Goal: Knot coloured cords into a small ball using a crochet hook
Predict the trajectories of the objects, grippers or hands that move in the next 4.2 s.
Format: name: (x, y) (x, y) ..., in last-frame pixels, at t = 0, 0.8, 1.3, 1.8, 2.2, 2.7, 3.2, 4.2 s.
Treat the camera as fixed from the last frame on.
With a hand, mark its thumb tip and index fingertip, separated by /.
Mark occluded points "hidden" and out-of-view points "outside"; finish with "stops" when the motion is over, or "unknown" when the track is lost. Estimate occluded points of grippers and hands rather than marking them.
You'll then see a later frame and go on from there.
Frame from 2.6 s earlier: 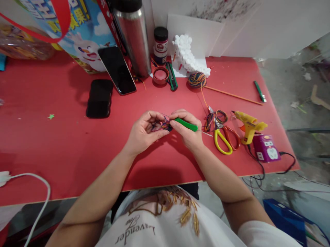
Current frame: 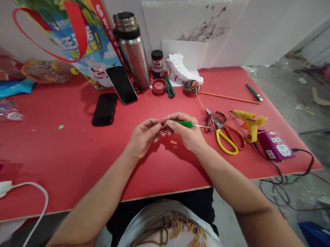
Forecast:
green-handled crochet hook: (184, 124) (189, 138) (191, 133) (190, 130) (191, 127) (188, 128) (188, 127) (189, 124)
small knotted multicoloured cord piece: (163, 127) (158, 126) (164, 125) (165, 127) (168, 132) (168, 135) (168, 132) (167, 130)
left hand: (162, 125)/(161, 124) (159, 131)/(157, 131) (164, 135)/(165, 122) (167, 136)/(167, 125) (166, 131)/(165, 130) (169, 135)/(169, 130) (171, 134)/(169, 131) (167, 131)/(165, 128)
right hand: (166, 122)/(165, 121) (164, 138)/(166, 137) (173, 136)/(173, 131) (173, 127)/(174, 124) (176, 121)/(176, 122) (173, 122)/(174, 125) (175, 121)/(175, 125) (178, 117)/(178, 122)

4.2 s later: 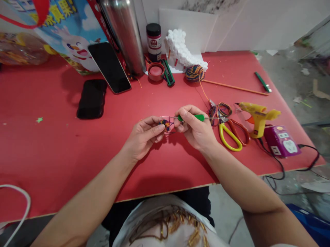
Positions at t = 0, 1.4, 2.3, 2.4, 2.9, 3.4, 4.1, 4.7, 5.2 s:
green-handled crochet hook: (193, 118) (186, 122) (184, 122) (185, 122) (185, 121) (186, 121) (189, 123) (191, 122) (192, 122)
left hand: (166, 126)/(163, 123) (169, 131)/(165, 125) (167, 127)/(163, 123) (165, 123)/(166, 123) (167, 130)/(163, 125) (169, 129)/(167, 123) (169, 129)/(169, 122) (168, 129)/(169, 127) (169, 129)/(168, 131)
right hand: (179, 109)/(179, 116) (169, 128)/(173, 117) (167, 128)/(171, 118) (168, 126)/(173, 117) (172, 124)/(172, 118) (168, 127)/(172, 116) (168, 128)/(173, 119) (172, 125)/(175, 118) (172, 124)/(175, 119)

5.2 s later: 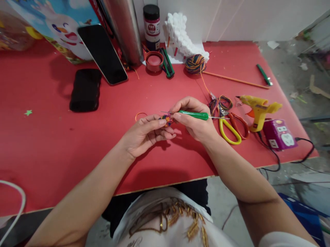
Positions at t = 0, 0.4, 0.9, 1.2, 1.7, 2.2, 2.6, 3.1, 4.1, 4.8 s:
green-handled crochet hook: (193, 115) (196, 117) (197, 116) (196, 119) (192, 122) (192, 120) (193, 119) (194, 119) (195, 117) (198, 115)
small knotted multicoloured cord piece: (167, 121) (168, 119) (168, 115) (166, 117) (163, 124) (165, 119) (167, 117) (165, 117) (165, 117) (160, 113)
left hand: (169, 122)/(168, 123) (169, 120)/(170, 117) (165, 121)/(165, 115) (165, 121)/(163, 118) (165, 120)/(165, 118) (163, 111)/(166, 115) (168, 121)/(166, 112) (167, 123)/(166, 110) (169, 124)/(167, 116) (161, 118)/(164, 111)
right hand: (172, 116)/(175, 111) (172, 117)/(175, 113) (174, 116)/(176, 113) (172, 118)/(174, 116) (172, 120)/(170, 118) (172, 116)/(170, 114) (173, 114)/(171, 112) (174, 115)/(172, 111) (175, 115)/(175, 111) (178, 111)/(178, 107)

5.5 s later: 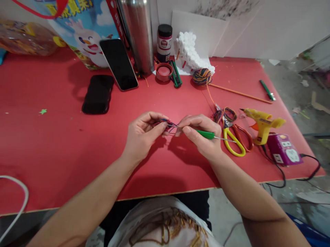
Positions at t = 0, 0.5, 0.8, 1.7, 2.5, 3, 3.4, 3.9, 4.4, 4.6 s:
green-handled crochet hook: (202, 133) (204, 133) (203, 132) (195, 131) (198, 127) (199, 128) (196, 130) (194, 134) (198, 132) (198, 134)
small knotted multicoloured cord piece: (168, 126) (171, 127) (171, 128) (171, 128) (176, 125) (175, 125) (170, 125) (168, 125) stops
left hand: (168, 123)/(166, 119) (171, 124)/(172, 119) (175, 129)/(172, 126) (179, 131)/(163, 117) (167, 127)/(174, 125) (167, 124)/(173, 116) (171, 124)/(164, 105) (169, 124)/(164, 105) stops
right hand: (182, 129)/(180, 127) (183, 131)/(180, 126) (184, 128)/(180, 125) (175, 129)/(176, 123) (180, 122)/(180, 119) (180, 121)/(181, 118) (179, 122)/(178, 118) (179, 125)/(175, 119) (180, 128)/(177, 123) (178, 131)/(174, 127)

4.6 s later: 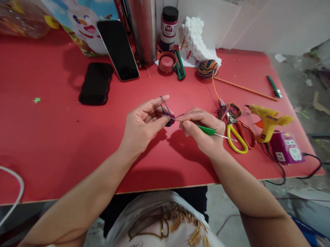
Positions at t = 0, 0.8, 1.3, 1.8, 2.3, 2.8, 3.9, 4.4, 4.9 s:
green-handled crochet hook: (204, 129) (207, 126) (206, 126) (206, 126) (202, 126) (201, 124) (197, 122) (196, 123) (199, 125)
left hand: (172, 117)/(170, 98) (174, 122)/(172, 98) (174, 123)/(173, 97) (173, 122)/(172, 96) (175, 124)/(173, 97) (176, 124)/(172, 96) (170, 117)/(164, 93) stops
right hand: (183, 125)/(179, 121) (187, 118)/(183, 117) (186, 120)/(183, 118) (186, 118)/(183, 117) (181, 121)/(181, 118) (181, 120)/(180, 117) (179, 117)/(178, 114) (178, 120)/(176, 117) (179, 121)/(176, 116)

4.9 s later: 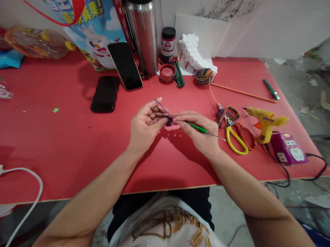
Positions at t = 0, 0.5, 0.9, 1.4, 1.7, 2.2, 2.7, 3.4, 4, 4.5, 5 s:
left hand: (169, 119)/(162, 100) (167, 117)/(162, 100) (169, 118)/(165, 102) (169, 119)/(165, 102) (169, 119)/(165, 101) (166, 117)/(164, 101) (168, 118)/(165, 101) (171, 121)/(165, 98) (172, 122)/(158, 92) (173, 123)/(159, 92) (175, 123)/(157, 92)

